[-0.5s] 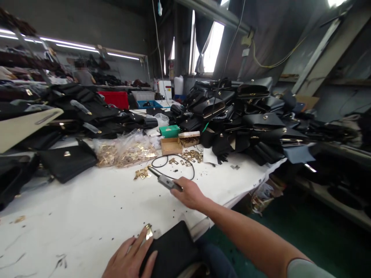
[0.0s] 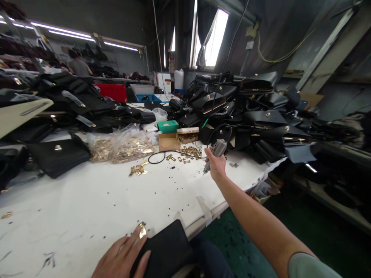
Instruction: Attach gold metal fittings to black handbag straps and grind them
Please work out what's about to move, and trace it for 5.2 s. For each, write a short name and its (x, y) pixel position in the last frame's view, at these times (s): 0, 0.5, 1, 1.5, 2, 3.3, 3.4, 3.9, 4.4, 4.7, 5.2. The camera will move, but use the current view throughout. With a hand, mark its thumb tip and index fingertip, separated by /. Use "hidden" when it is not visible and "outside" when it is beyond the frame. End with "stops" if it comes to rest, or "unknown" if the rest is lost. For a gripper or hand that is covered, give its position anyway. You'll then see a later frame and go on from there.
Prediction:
gray corded electric rotary tool: (216, 154) (211, 153) (197, 158) (157, 188) (147, 203) (146, 203) (148, 197) (142, 194) (129, 201) (127, 202) (133, 197)
black handbag with beige lining: (168, 261) (166, 270) outside outside outside outside outside outside outside outside outside
gold metal clasp plate: (143, 229) (142, 230) (141, 232) (139, 236) (138, 239) (139, 238) (139, 238) (139, 238) (138, 237) (138, 238) (141, 233)
right hand: (206, 148)/(210, 150) (202, 149)/(206, 150) (188, 155)/(190, 157) (152, 178)/(154, 182) (141, 194)/(146, 196) (139, 196)/(144, 200) (137, 194)/(144, 194) (125, 199)/(135, 194) (116, 211)/(122, 217) (111, 216)/(121, 219) (105, 213)/(125, 206)

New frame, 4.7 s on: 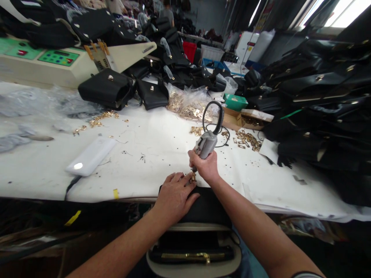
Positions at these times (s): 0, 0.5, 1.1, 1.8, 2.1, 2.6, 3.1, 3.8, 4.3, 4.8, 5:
gray corded electric rotary tool: (203, 148) (213, 147) (297, 148) (286, 146) (268, 146) (219, 153) (215, 155) (214, 155) (203, 152) (199, 158) (202, 154)
black handbag with beige lining: (195, 232) (201, 215) (205, 208) (206, 209) (198, 218) (194, 232) stops
right hand: (188, 152)/(192, 158) (195, 147)/(202, 151) (286, 137)/(282, 146) (276, 137)/(274, 144) (259, 136)/(255, 145) (205, 149)/(205, 157) (200, 152)/(201, 162) (198, 153)/(200, 164) (186, 156)/(193, 165) (185, 166)/(190, 170) (185, 160)/(192, 167)

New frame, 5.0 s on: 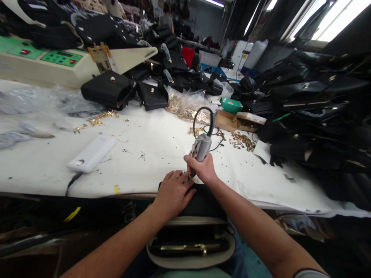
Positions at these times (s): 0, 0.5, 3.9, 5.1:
gray corded electric rotary tool: (200, 151) (195, 155) hidden (197, 161)
black handbag with beige lining: (191, 225) (196, 208) (221, 211) hidden
black handbag with beige lining: (153, 96) (153, 96) hidden (193, 206)
left hand: (194, 190)/(195, 182) (192, 186)/(193, 177) (152, 162)/(157, 161) (197, 187)/(190, 195)
right hand: (185, 157)/(191, 164) (198, 163)/(197, 152) (285, 156)/(265, 159) (217, 156)/(214, 158)

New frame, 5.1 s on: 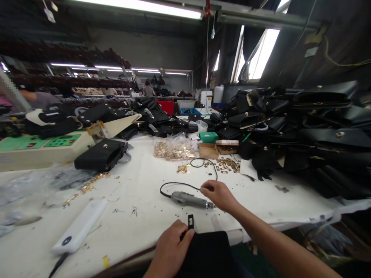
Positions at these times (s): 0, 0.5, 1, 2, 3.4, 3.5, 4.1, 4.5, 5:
black handbag with beige lining: (203, 261) (203, 251) (203, 242) outside outside outside outside stops
gold metal clasp plate: hidden (190, 162) (190, 164) (204, 211) (188, 218) (189, 218) (192, 217) (192, 216) (192, 213)
right hand: (202, 189)/(201, 192) (186, 166)/(188, 164) (189, 167)/(189, 167) (206, 215)/(210, 210) (191, 221)/(191, 219) (191, 220)/(191, 218) (195, 216)/(192, 219) (194, 216)/(193, 219) (191, 210)/(193, 214)

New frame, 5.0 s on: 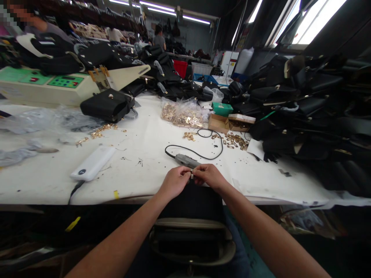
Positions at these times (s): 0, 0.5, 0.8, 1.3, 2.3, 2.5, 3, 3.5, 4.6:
gold metal clasp plate: (192, 174) (187, 182) stops
left hand: (191, 173)/(192, 173) (183, 194)/(185, 194) (181, 191)/(185, 188) (183, 190)/(186, 188) (184, 190)/(185, 189) (184, 190)/(186, 188) (183, 190)/(186, 188) (185, 194)/(188, 190) (184, 195)/(187, 186)
right hand: (192, 171)/(193, 174) (188, 179)/(188, 182) (185, 177)/(185, 180) (187, 175)/(186, 180) (189, 183)/(186, 178) stops

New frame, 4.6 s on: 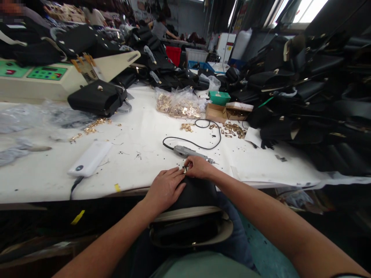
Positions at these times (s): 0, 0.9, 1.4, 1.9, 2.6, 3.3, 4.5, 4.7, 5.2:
black handbag with beige lining: (191, 211) (197, 197) (197, 192) (198, 187) (189, 211) (190, 211) (191, 205) stops
gold rectangular metal frame: hidden hidden hidden (227, 130) (184, 168) stops
right hand: (188, 173)/(185, 168) (192, 164)/(189, 159) (247, 149)/(244, 149) (229, 135)/(227, 134) (184, 167)/(185, 166) (184, 169)/(184, 168) (186, 166)/(184, 168) stops

